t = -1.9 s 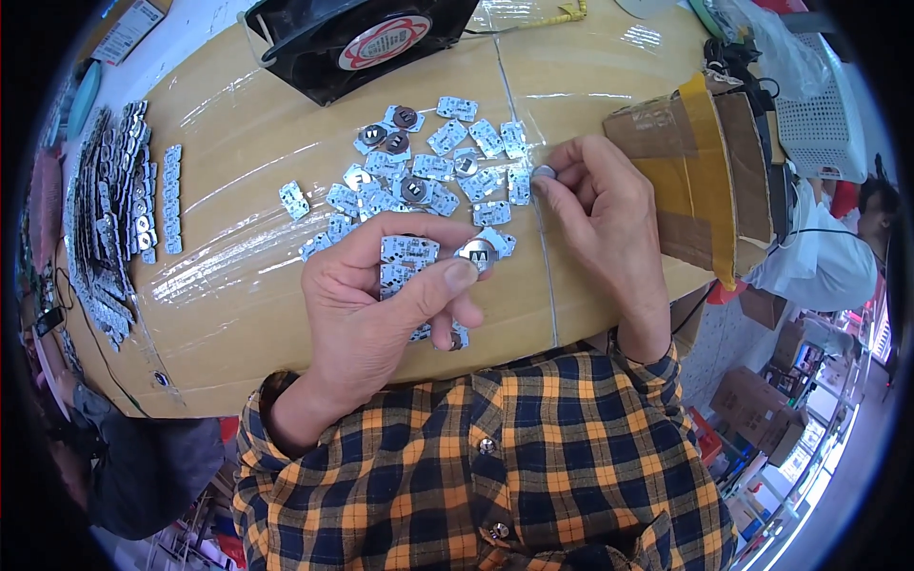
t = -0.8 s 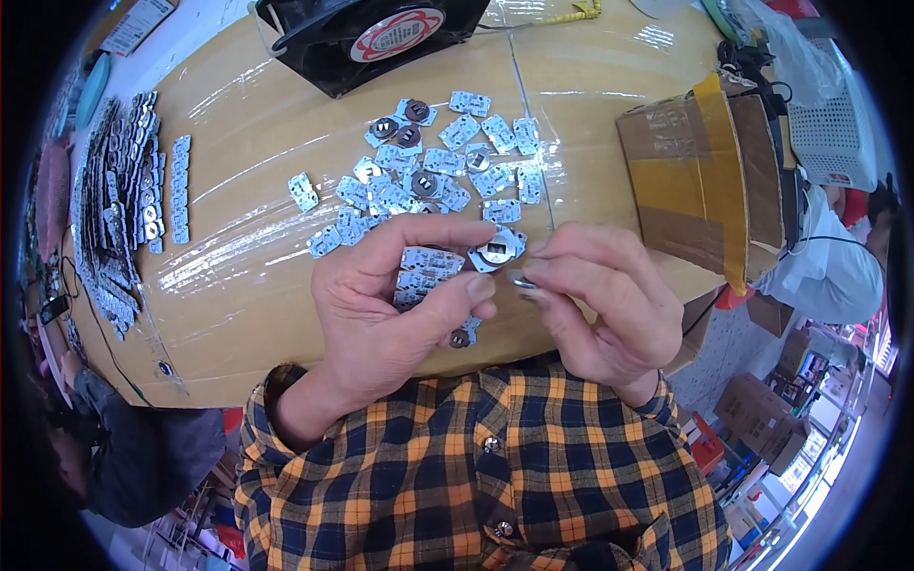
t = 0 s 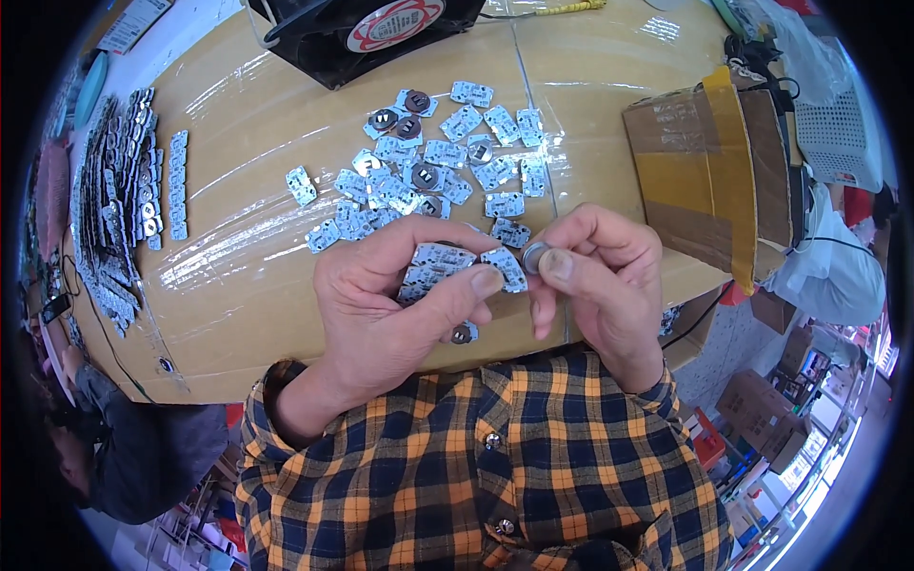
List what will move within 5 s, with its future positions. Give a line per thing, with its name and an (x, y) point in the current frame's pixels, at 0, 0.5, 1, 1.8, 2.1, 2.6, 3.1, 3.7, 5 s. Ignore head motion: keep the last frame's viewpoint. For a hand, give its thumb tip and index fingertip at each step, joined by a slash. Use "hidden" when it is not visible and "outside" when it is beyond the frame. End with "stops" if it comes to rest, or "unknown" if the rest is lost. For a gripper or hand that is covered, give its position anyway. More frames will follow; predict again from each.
silver coin cell battery: (536, 257) (526, 273) hidden hidden hidden hidden hidden hidden hidden
light blue circuit board strip: (440, 266) (447, 280) (464, 276) (454, 291) (452, 287) (400, 264) (362, 288) (314, 296) (346, 330)
cardboard box with yellow tape: (713, 174) (713, 174) (713, 174) (713, 174) (713, 174) (713, 174) (723, 95) (728, 28) (726, 25)
left hand: (482, 274)/(483, 249) (482, 285)/(482, 258) (498, 298)/(503, 270) (494, 284)/(485, 262) (499, 299)/(489, 259) (444, 261)/(427, 202) (401, 277)/(379, 232) (337, 287)/(328, 251) (365, 331)/(378, 310)
right hand: (548, 258)/(537, 261) (542, 275)/(536, 275) (536, 273)/(530, 280) (537, 245)/(526, 256) (526, 261)/(519, 273) (638, 292)/(629, 295) (702, 173)/(692, 172) (741, 43)/(736, 43) unknown

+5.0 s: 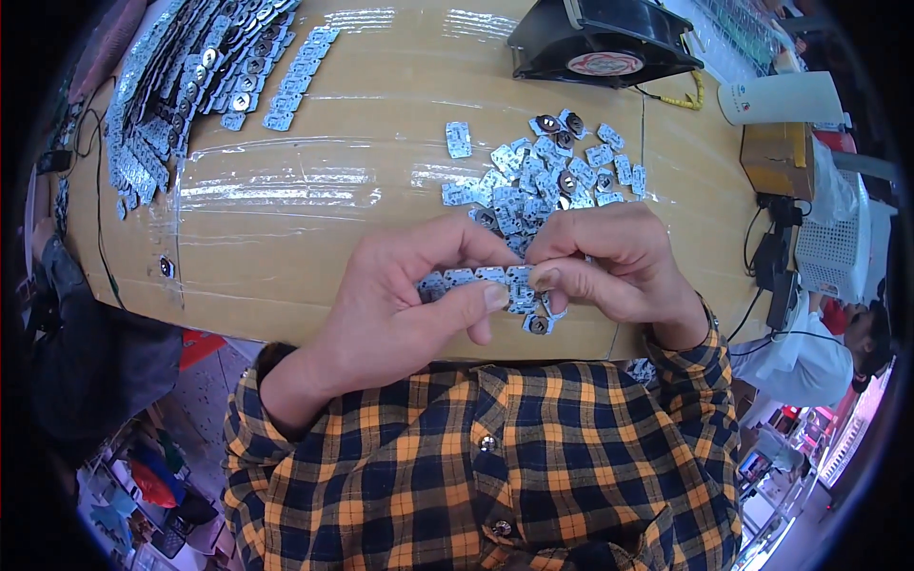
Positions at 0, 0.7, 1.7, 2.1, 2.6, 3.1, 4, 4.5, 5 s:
light blue circuit board strip: (474, 284) (524, 188) (552, 202) (528, 174) (525, 202) (508, 174) (531, 207) (537, 200) (549, 198)
left hand: (500, 289)/(514, 275) (538, 198)/(543, 179) (525, 207)/(549, 179) (516, 188)/(532, 161) (530, 209)/(538, 196) (509, 189)/(531, 177) (542, 212)/(558, 198) (537, 211)/(548, 188) (529, 209)/(548, 180)

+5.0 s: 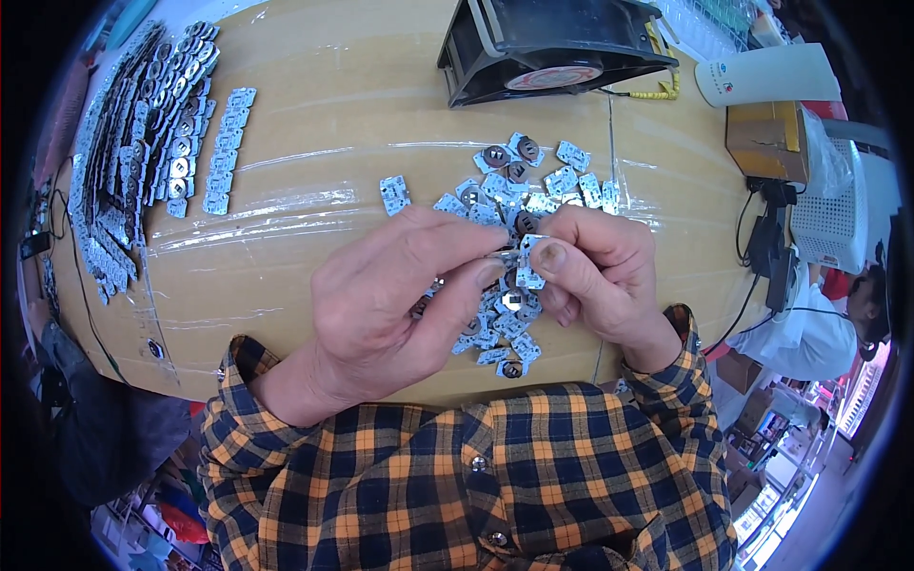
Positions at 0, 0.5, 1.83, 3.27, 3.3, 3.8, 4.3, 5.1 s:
light blue circuit board strip: (500, 256) (516, 260) (501, 272) (526, 281) (527, 283) (528, 259) hidden hidden
light blue circuit board strip: (227, 150) (227, 150) (227, 150) (227, 150) (227, 150) (227, 150) (227, 150) (398, 190)
left hand: (481, 267)/(494, 239) (474, 261)/(500, 231) (490, 273)/(497, 240) (488, 278)/(504, 247) (490, 282)/(509, 250) (499, 291)/(499, 258) (315, 148)/(279, 144) (378, 190)/(383, 169)
right hand: (542, 248)/(543, 277) (519, 246)/(534, 270) (550, 242)/(537, 278) (544, 262)/(542, 296) (546, 262)/(542, 299) (551, 234)/(542, 282) (616, 188)/(604, 226) (556, 223)/(541, 253)

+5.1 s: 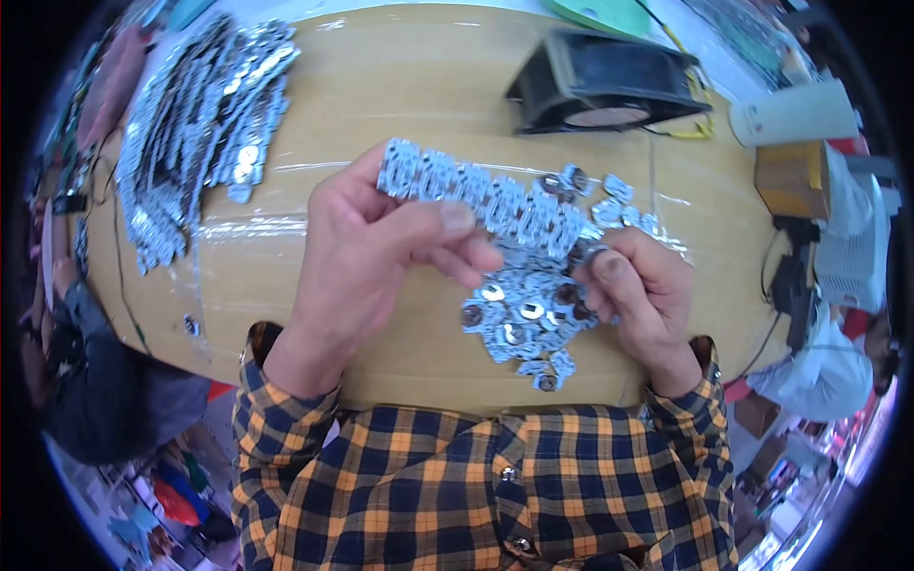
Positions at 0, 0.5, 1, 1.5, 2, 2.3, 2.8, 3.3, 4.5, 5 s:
light blue circuit board strip: (486, 200) (530, 239) (529, 282) (561, 271) (557, 265) (559, 275) (546, 263) (522, 286) (559, 267) (525, 268)
left hand: (460, 200)/(463, 182) (504, 250)/(491, 237) (522, 303)/(524, 292) (530, 293)/(546, 266) (527, 280)/(546, 254) (526, 288)/(545, 265) (517, 278)/(542, 258) (543, 308)/(542, 290) (529, 286)/(550, 268) (522, 281)/(541, 266)
right hand: (604, 248)/(588, 274) (598, 250)/(585, 282) (583, 258)/(579, 298) (597, 255)/(588, 283) (591, 254)/(585, 279) (584, 258)/(579, 283) (579, 248)/(577, 274) (581, 277)/(577, 306) (589, 254)/(585, 289) (586, 247)/(582, 275)

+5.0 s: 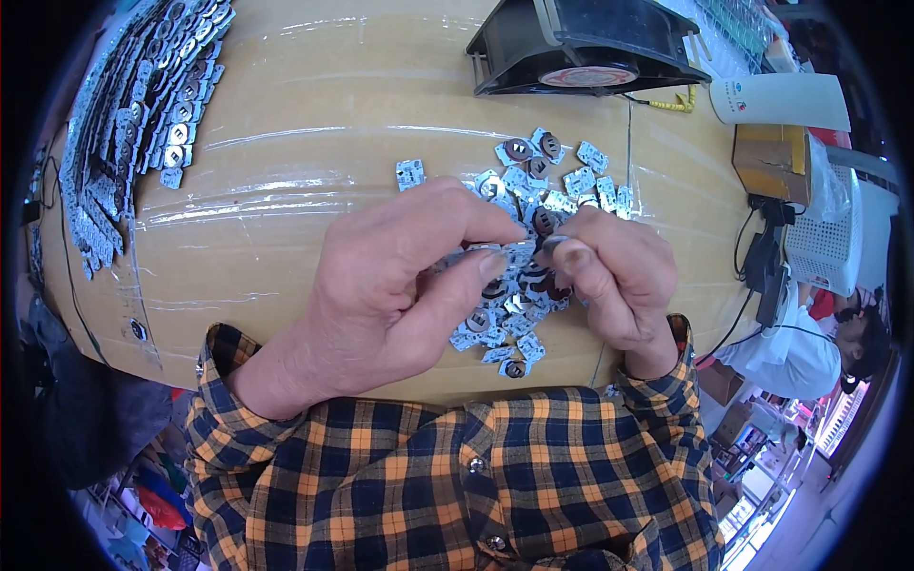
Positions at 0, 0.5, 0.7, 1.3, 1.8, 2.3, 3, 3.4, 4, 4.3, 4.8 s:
light blue circuit board strip: (488, 256) (496, 253) (501, 258) (526, 255) (541, 254) (492, 231) (493, 247) (526, 251) (510, 241) (524, 251) (516, 276)
left hand: (482, 263)/(504, 245) (485, 264)/(496, 246) (494, 270)/(496, 261) (493, 263)/(516, 240) (491, 271)/(521, 250) (479, 251)/(513, 222) (503, 269)/(515, 251) (494, 257)/(520, 232) (482, 257)/(513, 229) (487, 255)/(515, 230) (504, 280)/(526, 255)
right hand: (555, 221)/(550, 251) (544, 239)/(540, 266) (540, 254)/(538, 276) (561, 245)/(550, 276) (567, 237)/(559, 269) (564, 233)/(554, 258) (579, 224)/(572, 266) (552, 240)/(545, 270) unknown

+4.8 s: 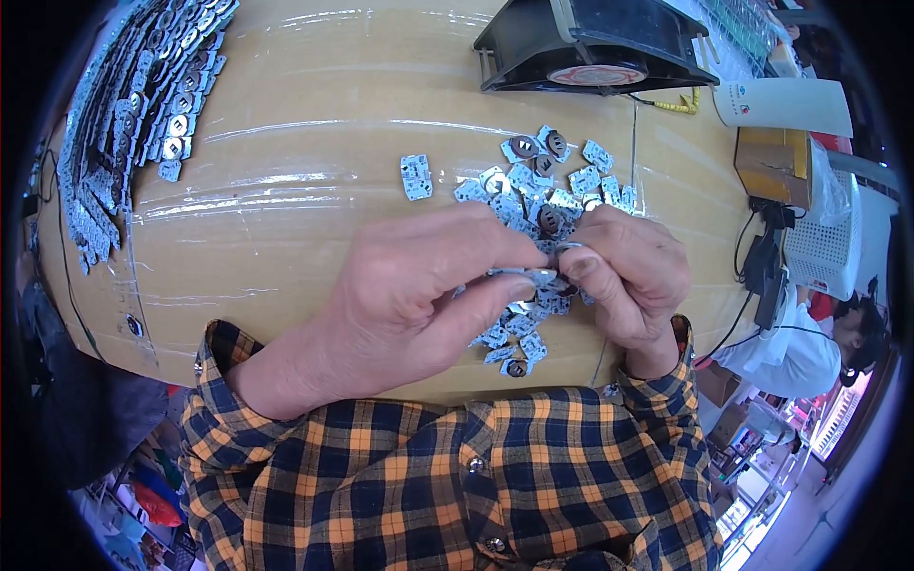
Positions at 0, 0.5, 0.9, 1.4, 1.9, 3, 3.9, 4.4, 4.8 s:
light blue circuit board strip: (521, 273) (526, 258) (517, 258) (527, 260) (518, 246) (553, 270) hidden hidden hidden
left hand: (510, 277)/(531, 252) (503, 276)/(523, 245) (508, 265)/(518, 249) (497, 270)/(517, 239) (500, 268)/(522, 238) (526, 278)/(526, 254) (435, 224)/(407, 174) (240, 234)/(220, 202) (255, 228)/(213, 185)
right hand: (578, 234)/(566, 266) (563, 235)/(550, 273) (601, 238)/(583, 295) (565, 255)/(562, 292) (563, 225)/(562, 272) (570, 251)/(549, 284) (638, 196)/(623, 237) unknown

